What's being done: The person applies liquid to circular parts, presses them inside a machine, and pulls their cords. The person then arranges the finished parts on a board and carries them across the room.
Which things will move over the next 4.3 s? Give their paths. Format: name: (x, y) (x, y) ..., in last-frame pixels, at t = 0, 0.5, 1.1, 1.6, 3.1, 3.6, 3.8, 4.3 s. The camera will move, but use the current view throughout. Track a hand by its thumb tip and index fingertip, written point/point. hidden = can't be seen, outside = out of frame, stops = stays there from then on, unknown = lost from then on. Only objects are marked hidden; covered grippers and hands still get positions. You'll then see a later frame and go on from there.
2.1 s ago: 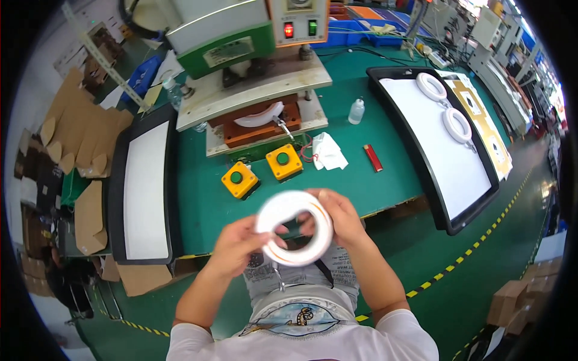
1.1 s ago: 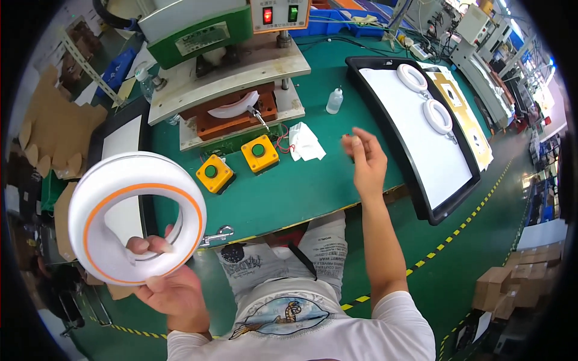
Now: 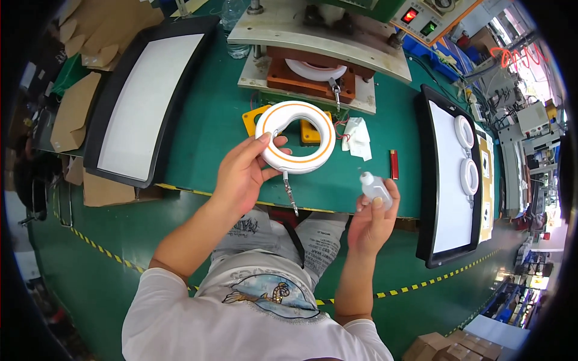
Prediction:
white ring with orange stripe: (295, 137) (302, 141) (304, 143) (307, 143) (310, 152) (308, 153) (307, 153) (304, 144)
small clear dropper bottle: (376, 190) (375, 179) (360, 177) (360, 178) (373, 175) (371, 174) (372, 175) (362, 191)
left hand: (262, 136)/(277, 132) (273, 140)/(284, 136) (276, 142)/(287, 136) (276, 144)/(288, 136) (271, 139)/(289, 137) (271, 139)/(288, 138) (270, 140)/(286, 138) (288, 155)/(290, 140)
right hand: (378, 197)/(388, 179) (387, 185)/(397, 162) (365, 182)/(383, 155) (363, 179)/(383, 152) (380, 177)/(391, 153) (375, 176)/(387, 152) (380, 177)/(390, 154) (366, 198)/(394, 169)

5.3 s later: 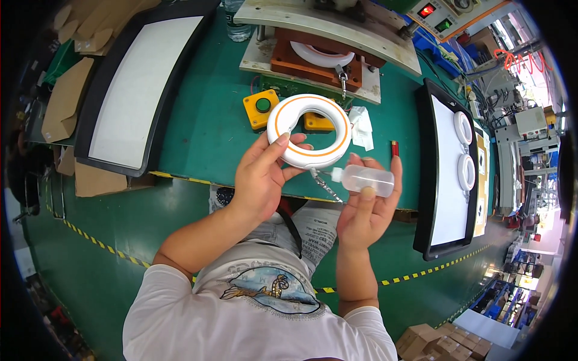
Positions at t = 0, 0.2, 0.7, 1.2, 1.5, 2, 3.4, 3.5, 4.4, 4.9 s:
white ring with orange stripe: (309, 131) (304, 132) (280, 146) (260, 133) (265, 143) (244, 123) (323, 68) (320, 65) (320, 59) (320, 59)
white ring with orange stripe: (322, 55) (322, 55) (322, 55) (322, 55) (314, 57) (351, 141) (340, 165) stops
small clear dropper bottle: (366, 180) (398, 168) (399, 114) (404, 108) stops
left hand: (282, 138)/(291, 125) (273, 138)/(286, 125) (250, 156)/(258, 137) (229, 146)/(235, 125) (232, 153)/(239, 131) (209, 138)/(220, 116) (302, 65)/(298, 52) (298, 65)/(293, 59) (259, 125)/(262, 92) (255, 138)/(253, 99)
right hand: (369, 187)/(395, 160) (416, 172)/(414, 148) (400, 114)/(406, 111) (363, 94)/(372, 77) (312, 65)/(327, 75) (340, 176)/(349, 156) (354, 66)/(351, 65) (350, 62)/(346, 58) (347, 119)/(358, 101) (308, 134)/(322, 113)

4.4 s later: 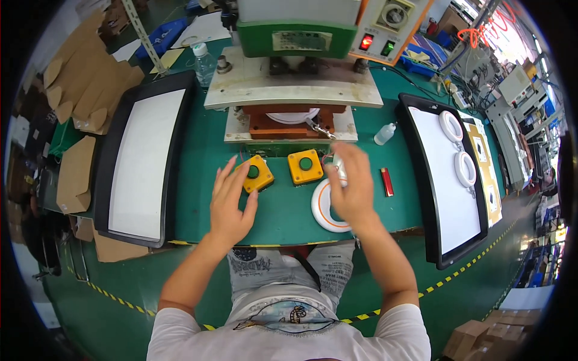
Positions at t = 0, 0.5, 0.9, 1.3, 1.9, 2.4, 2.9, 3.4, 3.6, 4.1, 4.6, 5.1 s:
white ring with orange stripe: (332, 207) (332, 207) (328, 201) (300, 212) (274, 215) (134, 186) (299, 224) (494, 223) (486, 212) (471, 211) (473, 215) (473, 215)
left hand: (253, 190)/(248, 161) (253, 201)/(243, 169) (256, 232)/(239, 202) (279, 233)/(277, 212) (258, 229)/(265, 210) (105, 202)/(105, 182) (282, 237)/(289, 213) (278, 227)/(284, 213) (268, 225)/(274, 210) (281, 238)/(279, 219) (282, 244)/(282, 228) (214, 207)/(211, 195)
right hand: (329, 166)/(334, 147) (300, 187)/(307, 165) (325, 230)/(336, 214) (308, 253)/(314, 235) (303, 253)/(316, 246) (383, 240)/(392, 238) (300, 259)/(304, 245) (491, 249)/(489, 237) (483, 217)/(484, 219) (459, 214)/(470, 210) (352, 212)/(355, 201) (329, 212)/(336, 201)

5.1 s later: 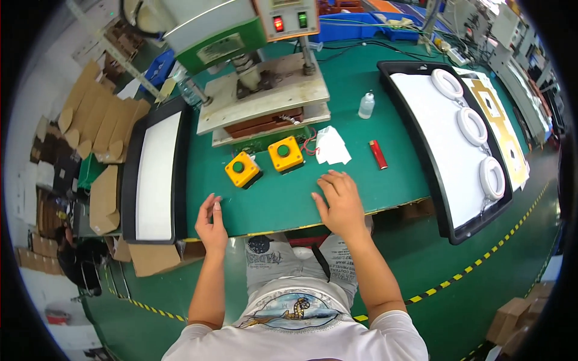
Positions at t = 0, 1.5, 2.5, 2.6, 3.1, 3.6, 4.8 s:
white ring with orange stripe: hidden (260, 112) (276, 224) (277, 223) (273, 226) (272, 227) (468, 244)
left hand: (216, 206)/(213, 196) (212, 201)/(211, 189) (262, 238)/(269, 223) (262, 238)/(270, 223) (262, 240)/(268, 226) (255, 238)/(264, 223) (274, 236)/(283, 217)
right hand: (318, 195)/(323, 183) (267, 123)/(272, 113) (287, 257)/(285, 245) (288, 255)/(289, 243) (289, 257)/(288, 250) (306, 259)/(309, 248) (439, 242)/(439, 240)

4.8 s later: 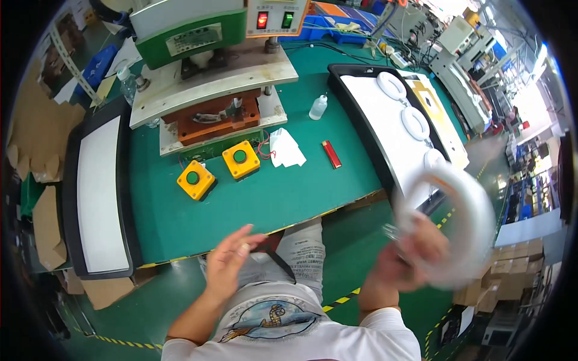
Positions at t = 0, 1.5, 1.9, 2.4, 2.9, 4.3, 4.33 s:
white ring with orange stripe: (444, 226) (348, 79) (348, 79) (348, 79) hidden hidden hidden
black tray with white liner: (101, 191) (101, 191) (101, 191) (101, 191) (101, 191) (97, 332) (97, 332)
left hand: (247, 248)/(250, 226) (229, 228)/(227, 219) (236, 224)/(234, 217) (242, 218)/(239, 212) (210, 323)/(211, 323) (207, 344)/(212, 346) (213, 341)/(218, 342)
right hand: (420, 228)/(413, 227) (348, 116)/(345, 110) (283, 195)/(280, 192) (283, 192)/(282, 187) (171, 215)/(181, 201) (86, 306)/(82, 298) (87, 309)/(84, 302)

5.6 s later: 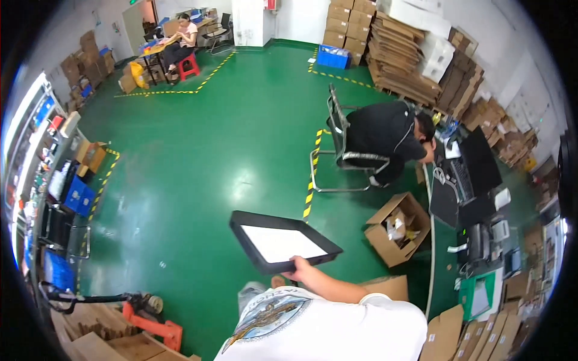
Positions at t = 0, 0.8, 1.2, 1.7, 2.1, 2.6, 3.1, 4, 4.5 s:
black tray with white liner: (283, 242) (249, 139) (275, 106) (321, 97) (351, 100) (385, 99) (419, 108) (457, 136) (470, 154)
left hand: (202, 327)/(202, 323) (206, 146)/(206, 149) (233, 158)/(231, 158) (260, 95)/(261, 94) (315, 57)/(314, 60) (351, 74)/(352, 74) (409, 79)/(408, 81) (428, 109)/(428, 110) (474, 123)/(474, 124)
right hand: (288, 258)/(284, 260) (261, 140)/(258, 146) (279, 102)/(275, 107) (322, 91)/(315, 91) (350, 92)/(345, 91) (386, 93)/(381, 90) (416, 101)/(413, 99) (457, 129)/(455, 127) (470, 148)/(469, 146)

